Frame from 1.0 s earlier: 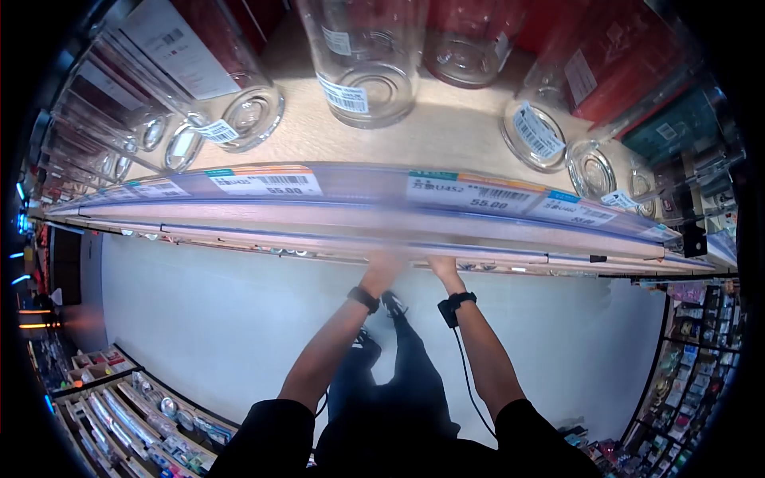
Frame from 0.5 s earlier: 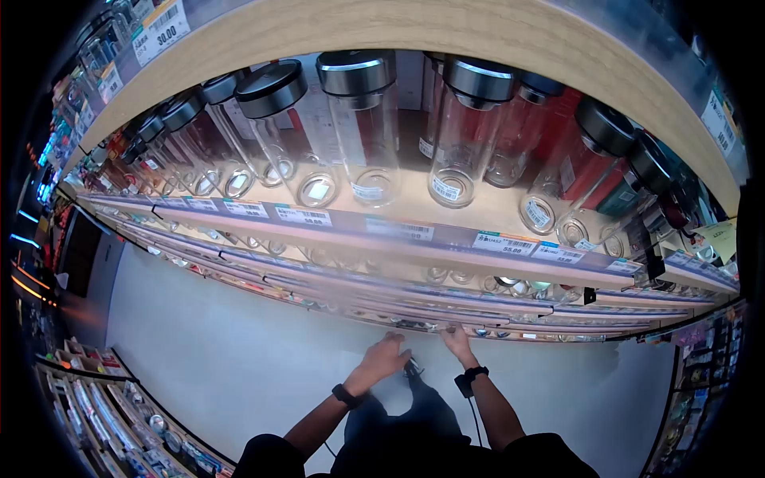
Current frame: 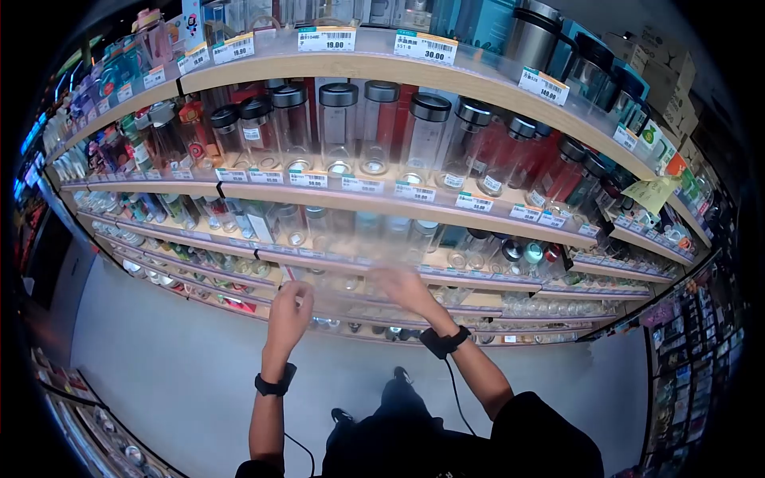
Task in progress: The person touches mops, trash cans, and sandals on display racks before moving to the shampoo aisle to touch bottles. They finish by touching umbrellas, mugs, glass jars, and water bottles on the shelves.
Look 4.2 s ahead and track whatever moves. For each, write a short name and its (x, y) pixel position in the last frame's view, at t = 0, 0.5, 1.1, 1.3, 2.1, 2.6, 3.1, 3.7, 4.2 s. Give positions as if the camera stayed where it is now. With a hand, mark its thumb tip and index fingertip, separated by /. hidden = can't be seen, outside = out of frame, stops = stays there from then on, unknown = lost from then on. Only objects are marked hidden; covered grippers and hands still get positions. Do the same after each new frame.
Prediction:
left hand: (312, 293)/(310, 289) (337, 109)/(329, 84) (347, 106)/(344, 87) (341, 107)/(343, 89) (209, 234)/(212, 222) (246, 230)/(246, 206) (252, 225)/(252, 205) (256, 215)/(254, 205) (227, 251)/(228, 230)
right hand: (380, 278)/(376, 270) (360, 95)/(372, 85) (364, 85)/(378, 76) (362, 92)/(375, 83) (288, 169)/(294, 160) (265, 223)/(268, 211) (275, 213)/(280, 194) (266, 215)/(275, 199) (243, 215)/(246, 204)

